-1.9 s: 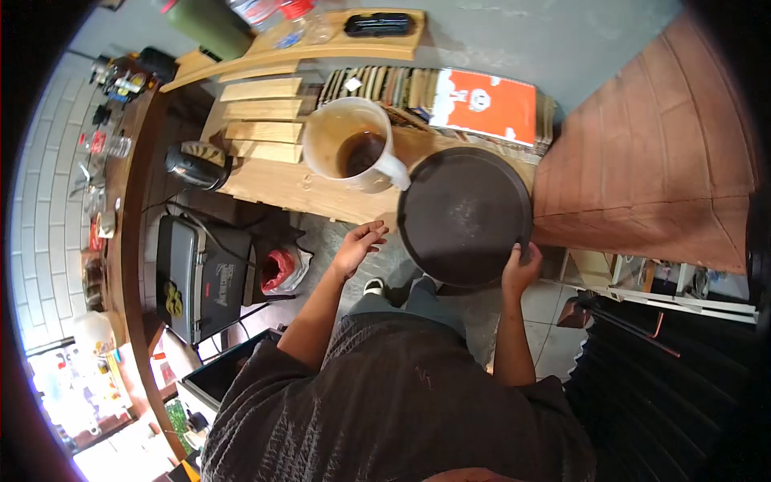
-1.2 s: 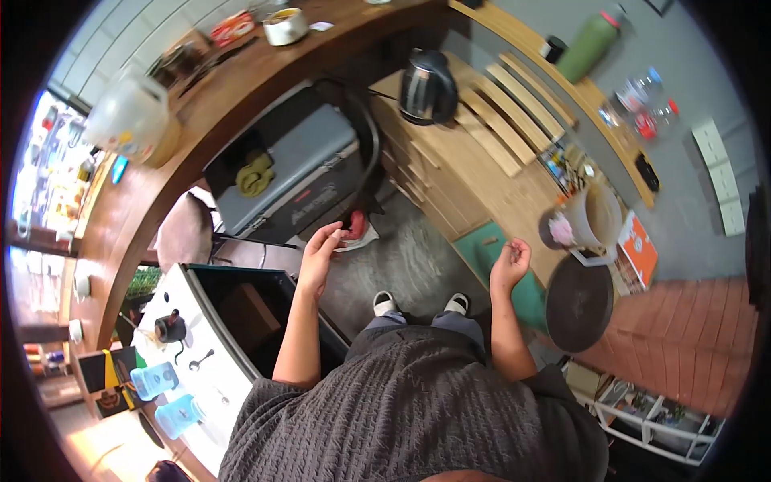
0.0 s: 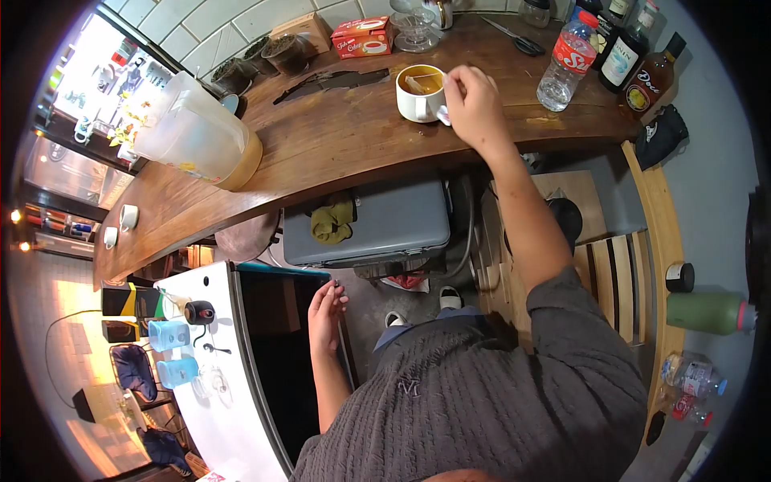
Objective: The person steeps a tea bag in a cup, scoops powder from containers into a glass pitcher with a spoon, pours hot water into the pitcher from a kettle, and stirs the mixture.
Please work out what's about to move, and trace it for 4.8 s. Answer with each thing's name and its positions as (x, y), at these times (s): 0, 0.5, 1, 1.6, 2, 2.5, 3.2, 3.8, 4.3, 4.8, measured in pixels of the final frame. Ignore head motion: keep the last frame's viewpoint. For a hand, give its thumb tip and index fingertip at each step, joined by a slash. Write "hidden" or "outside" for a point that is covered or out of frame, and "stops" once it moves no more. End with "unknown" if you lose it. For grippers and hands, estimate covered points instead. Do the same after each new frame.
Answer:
tea bag with string and tag: (418, 84) (417, 82) (409, 69) (421, 84) (421, 84) (419, 85) (405, 88) (401, 82) (397, 84) (320, 209)
left hand: (330, 290)/(335, 282) (315, 284)/(321, 276) (306, 284)/(313, 275) (313, 287)/(320, 279) stops
right hand: (448, 79)/(452, 80) (408, 27)/(413, 37) (408, 1)/(408, 10) (428, 29)/(431, 37) (453, 96)/(456, 94) (452, 68)/(449, 75) (433, 27)/(424, 36) outside/(419, 5) outside (360, 83)/(340, 91)

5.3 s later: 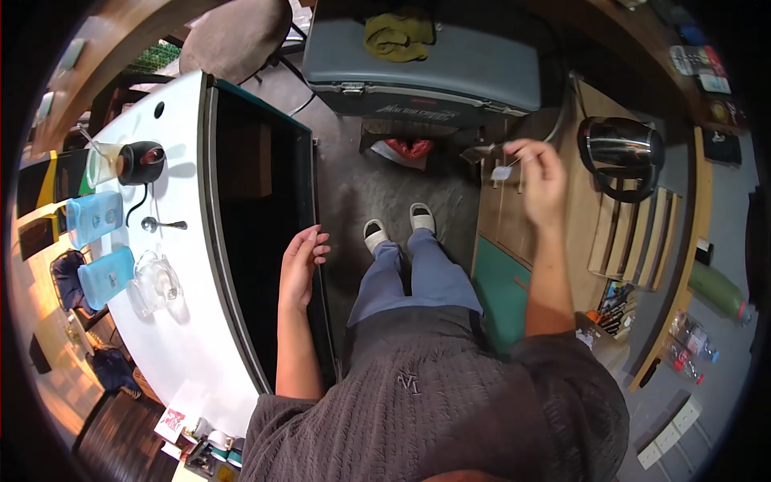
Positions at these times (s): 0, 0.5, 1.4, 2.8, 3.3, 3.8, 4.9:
left hand: (313, 233)/(321, 226) (317, 269)/(322, 266) (266, 289)/(274, 273) outside/(636, 7) outside/(626, 3) outside outside
right hand: (527, 151)/(518, 152) (420, 144)/(418, 145) (430, 175)/(430, 172) (644, 11)/outside (639, 6)/(643, 4) (658, 8)/(654, 6) unknown

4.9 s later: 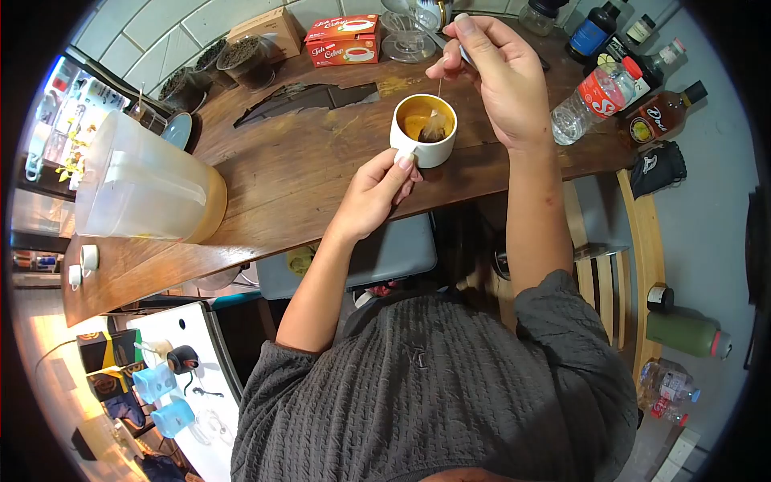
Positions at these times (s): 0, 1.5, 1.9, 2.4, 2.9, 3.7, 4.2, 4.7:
small clear glass pitcher: (210, 426) (210, 426) (210, 426) (210, 426) (210, 426) (210, 430) (205, 435) (213, 442)
long metal spoon: (150, 341) (150, 341) (150, 341) (150, 341) (150, 341) (157, 344) (146, 350) (132, 361)
left hand: (407, 158)/(416, 178) (332, 303)/(330, 299) (263, 436)/(263, 432) outside (226, 453)/(227, 449) (198, 427)/(203, 418) (204, 449)/(212, 447) (215, 462)/(221, 456)
right hand: (467, 25)/(448, 34) (469, 193)/(484, 173) (287, 377)/(278, 374) (225, 444)/(209, 441) (186, 387)/(173, 384) (142, 356)/(140, 349) (132, 365)/(134, 365) (124, 379)/(127, 380)

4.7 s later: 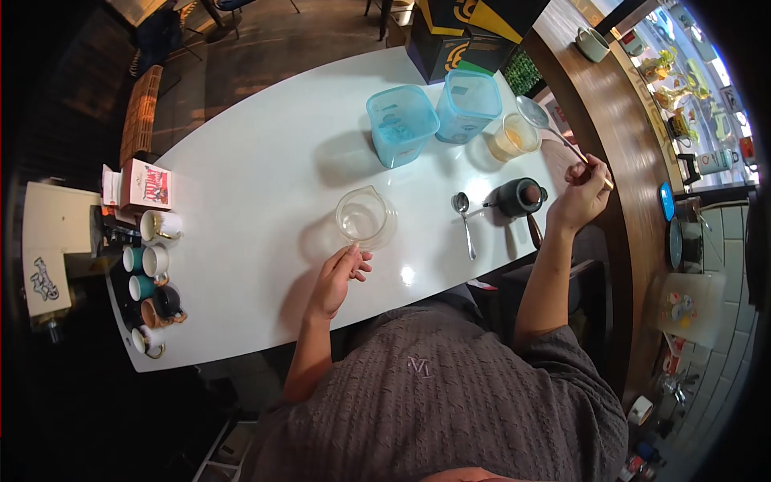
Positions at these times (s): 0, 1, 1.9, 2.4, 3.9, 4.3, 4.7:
small clear glass pitcher: (366, 218) (342, 242) (336, 248) (353, 241) (334, 244) (342, 249) (362, 243)
long metal spoon: (563, 137) (471, 101) (501, 101) (487, 99) (488, 103) (510, 99) (525, 104)
left hand: (351, 245)/(368, 257) (346, 275)/(356, 294) (340, 284)/(358, 282) (352, 274)/(367, 284) (333, 275)/(345, 295) (344, 283)/(359, 284) (362, 274)/(378, 281)
right hand: (603, 165)/(587, 155) (488, 88)/(483, 92) (540, 97)/(523, 96) (516, 90)/(505, 91) (518, 88)/(505, 96) (551, 95)/(533, 97) (579, 112)/(557, 108)

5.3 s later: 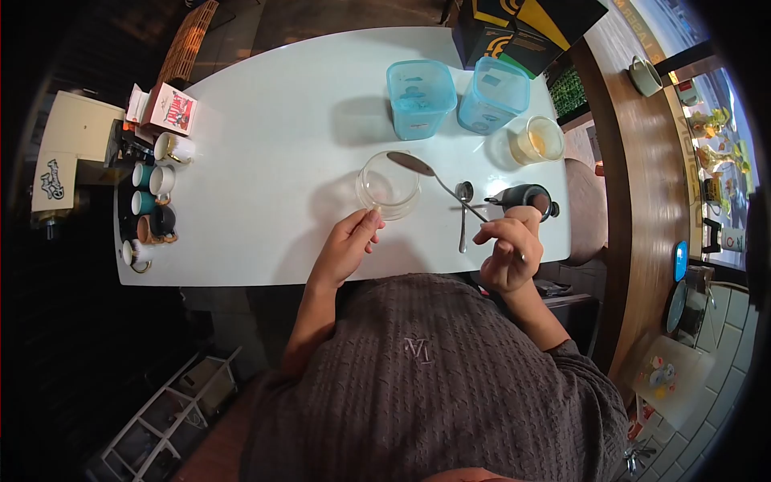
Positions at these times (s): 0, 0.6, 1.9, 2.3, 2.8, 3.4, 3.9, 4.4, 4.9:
small clear glass pitcher: (389, 186) (349, 204) (336, 206) (342, 194) (368, 185) (364, 201) (367, 211) (369, 207) (375, 193)
long metal spoon: (451, 193) (427, 96) (452, 92) (472, 96) (421, 193) (542, 102) (507, 97) (512, 97) (548, 100)
left hand: (374, 212)/(386, 226) (338, 232)/(352, 242) (323, 234)/(337, 243) (330, 224)/(344, 233) (355, 213)/(368, 226) (351, 238)/(365, 240) (357, 248)/(370, 248) (358, 244)/(371, 246) (360, 226)/(373, 231)
right hand: (506, 233)/(490, 221) (439, 88)/(436, 86) (487, 88)/(474, 90) (521, 98)/(503, 96) (464, 221)/(459, 214) (574, 110)/(562, 105) (518, 83)/(514, 87) (536, 85)/(525, 91) (588, 108)/(571, 104)

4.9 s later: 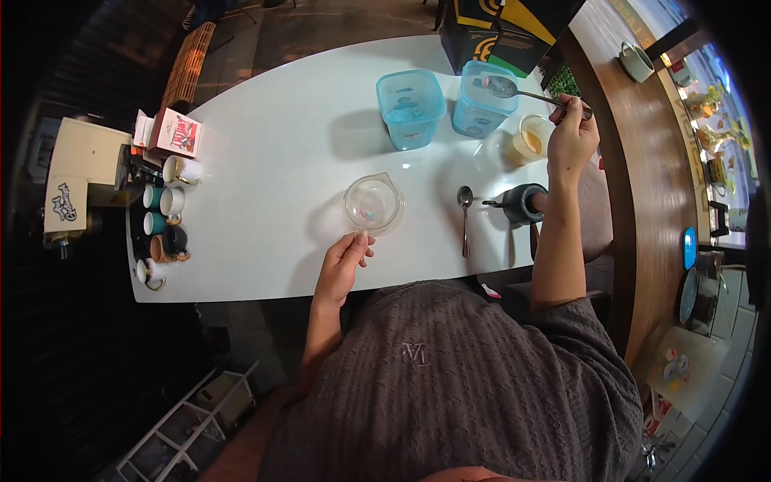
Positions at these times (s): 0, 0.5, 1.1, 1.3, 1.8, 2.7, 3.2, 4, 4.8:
small clear glass pitcher: (373, 204) (376, 198) (382, 193) (379, 188) (339, 216) (319, 227) (342, 218) (376, 194) (337, 215)
long metal spoon: (535, 96) (539, 102) (516, 132) (438, 193) (429, 102) (427, 102) (458, 94) (421, 201) (417, 111)
left hand: (360, 237)/(374, 240) (362, 229)/(374, 236) (367, 220)/(381, 232) (366, 218)/(379, 232) (331, 251)/(346, 251) (315, 260)/(332, 261) (333, 250)/(350, 257) (363, 225)/(375, 240) (327, 250)/(338, 253)
right hand: (575, 100)/(558, 98) (579, 110)/(563, 106) (587, 158)/(565, 149) (494, 227)/(483, 218) (452, 93)/(446, 94) (453, 84)/(445, 92) (503, 85)/(486, 89) (472, 223)/(461, 219) (423, 94)/(427, 98)

